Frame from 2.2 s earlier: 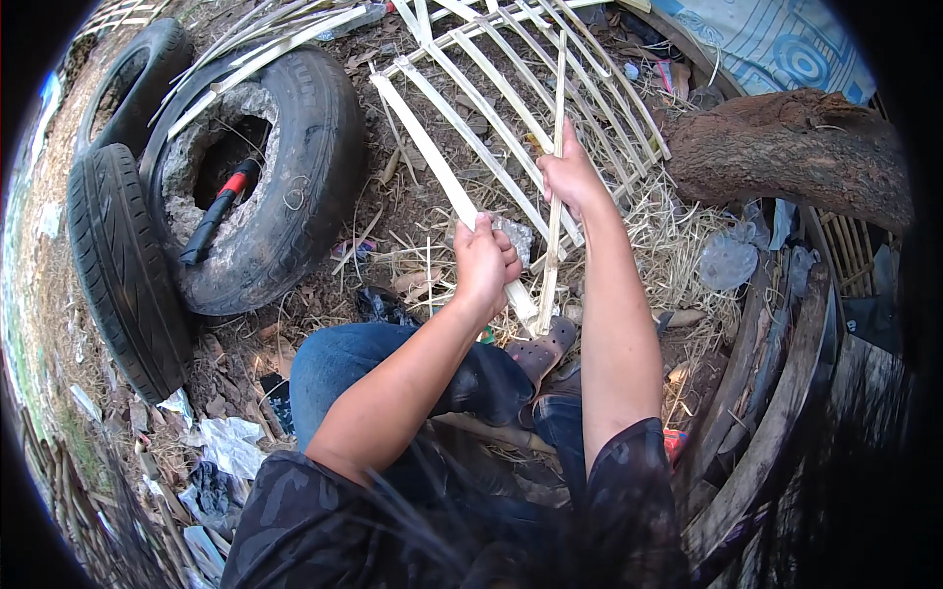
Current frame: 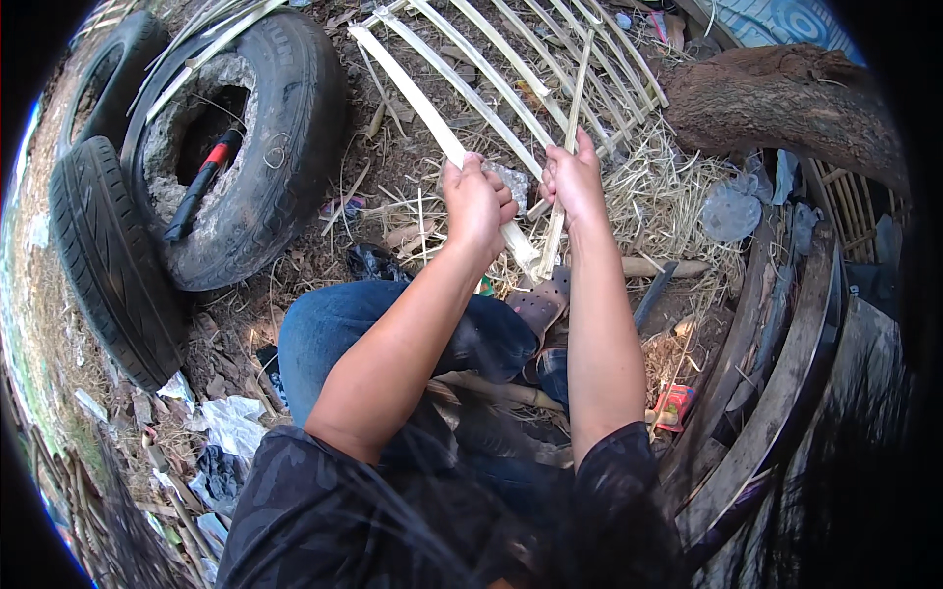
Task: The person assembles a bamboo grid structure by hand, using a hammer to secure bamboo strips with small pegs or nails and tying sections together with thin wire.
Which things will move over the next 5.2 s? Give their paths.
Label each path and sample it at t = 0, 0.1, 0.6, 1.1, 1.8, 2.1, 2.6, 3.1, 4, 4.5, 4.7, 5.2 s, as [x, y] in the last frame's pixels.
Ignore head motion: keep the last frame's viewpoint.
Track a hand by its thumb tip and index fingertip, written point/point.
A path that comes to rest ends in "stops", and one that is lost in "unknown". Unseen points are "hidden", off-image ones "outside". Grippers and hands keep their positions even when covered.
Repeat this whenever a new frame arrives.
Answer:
V-shaped pair of joined bamboo strips: [455, 153] [454, 149] [472, 146] [559, 202] [537, 168] [502, 166] [498, 162] [516, 142] [560, 145] [598, 132] [579, 174] [594, 149]
slatted bamboo grid panel: [516, 62] [516, 62] [516, 62] [516, 62] [516, 62] [516, 62] [516, 62] [516, 62] [586, 93] [633, 94] [654, 132] [636, 137]
thin curled bamboo sliver: hidden hidden hidden hidden hidden hidden hidden hidden [513, 258] [508, 146] [498, 193] [498, 242]
left hand: [473, 153]/[481, 159] [471, 152]/[480, 156] [490, 140]/[496, 149] [561, 131]/[578, 144] [556, 143]/[559, 131] [522, 158]/[523, 146] [522, 170]/[511, 170] [500, 220]/[510, 205] [564, 191]/[568, 196] [603, 165]/[604, 184] [600, 186]/[602, 207] [585, 193]/[589, 218]
right hand: [550, 149]/[569, 126] [555, 147]/[573, 132] [541, 316]/[557, 258] [571, 369]/[603, 302] [604, 333]/[648, 294] [595, 308]/[591, 271] [576, 237]/[569, 234] [594, 210]/[589, 209] [624, 208]/[615, 203] [660, 194]/[650, 178] [645, 190]/[640, 185] [610, 260]/[625, 233]

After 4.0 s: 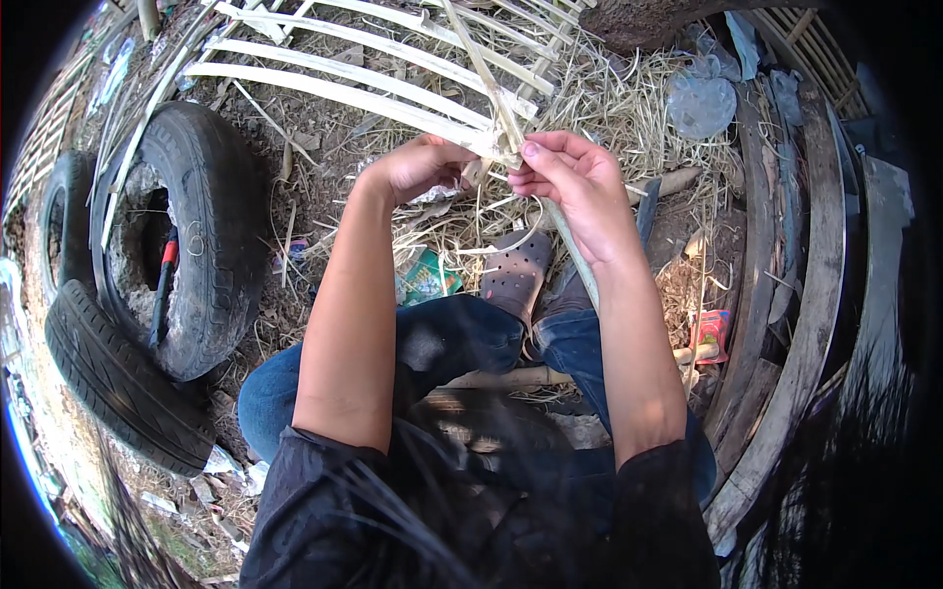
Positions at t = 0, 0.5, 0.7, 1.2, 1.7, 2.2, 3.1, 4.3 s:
V-shaped pair of joined bamboo strips: [404, 115] [357, 83] [358, 136] [336, 98] stops
slatted bamboo grid panel: [413, 41] [394, 14] [404, 43] [387, 67] [401, 33] [388, 16] [413, 13] [414, 20]
thin curled bamboo sliver: [449, 247] [342, 149] [341, 208] [385, 251] [312, 242] [250, 283] [249, 304] [241, 326]
left hand: [476, 153]/[488, 156] [456, 111]/[482, 131] [449, 141]/[477, 162] [454, 155]/[477, 180] [391, 201]/[426, 193] [382, 229]/[381, 205] [360, 199]/[373, 201] [322, 178]/[330, 177]
right hand: [527, 147]/[520, 144] [494, 114]/[492, 99] [458, 123]/[464, 117] [504, 225]/[513, 182] [448, 224]/[460, 184] [417, 212]/[432, 166] [401, 190]/[425, 145] [342, 183]/[346, 166]

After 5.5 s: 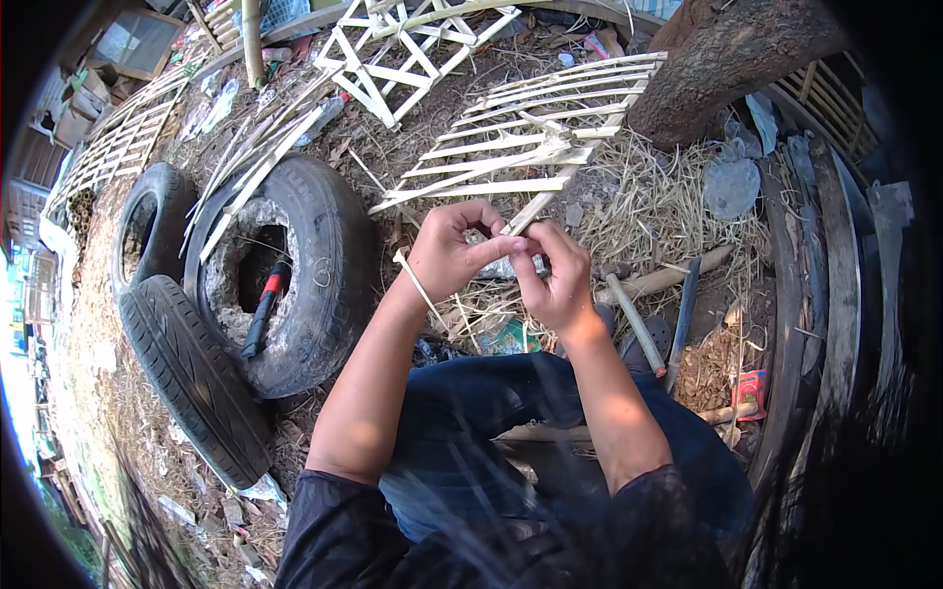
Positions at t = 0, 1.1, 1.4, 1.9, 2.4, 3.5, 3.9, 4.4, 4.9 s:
slatted bamboo grid panel: [523, 130] [511, 143] [516, 147] [523, 151] [518, 151] [526, 164] stops
thin curled bamboo sliver: [427, 299] [429, 311] [443, 310] [459, 317] [483, 308] [497, 327] [493, 315] stops
left hand: [517, 247]/[498, 240] [507, 216]/[527, 242] [530, 235]/[548, 254] [552, 239]/[563, 271] [581, 233]/[574, 276] [589, 252]/[575, 292] [586, 254]/[567, 293] [586, 254]/[569, 295] [589, 251]/[575, 292]
right hand: [511, 247]/[519, 240] [538, 264]/[518, 268] [561, 277]/[544, 281] [566, 279]/[552, 296] [568, 279]/[560, 308] [568, 296]/[572, 323] [559, 301]/[553, 332] [558, 299]/[564, 310] [563, 294]/[559, 322]

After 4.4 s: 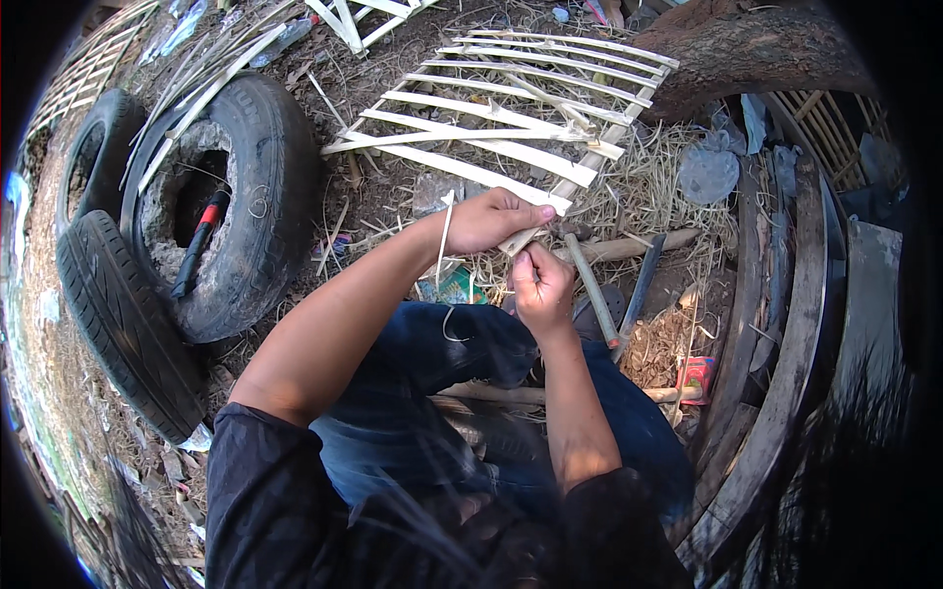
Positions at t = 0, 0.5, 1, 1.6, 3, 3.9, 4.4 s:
left hand: [556, 210]/[530, 251] [561, 207]/[539, 249] [560, 204]/[541, 246] [558, 209]/[544, 248] [558, 203]/[561, 228] [559, 212]/[562, 224] [556, 205]/[555, 228]
right hand: [517, 254]/[522, 267] [525, 249]/[516, 280] [525, 251]/[515, 283] [523, 254]/[507, 254] [556, 232]/[548, 243] [540, 240]/[536, 242] [542, 255]/[533, 258]

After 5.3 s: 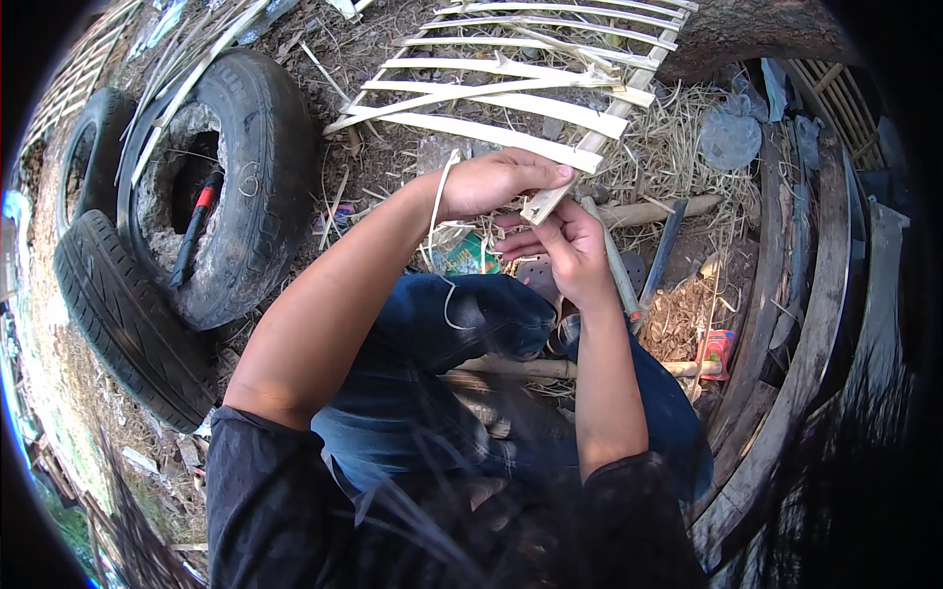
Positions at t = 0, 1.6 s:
thin curled bamboo sliver: [430, 236] [463, 264]
left hand: [576, 168]/[556, 209] [597, 180]/[578, 215]
right hand: [535, 215]/[518, 206] [572, 208]/[552, 214]

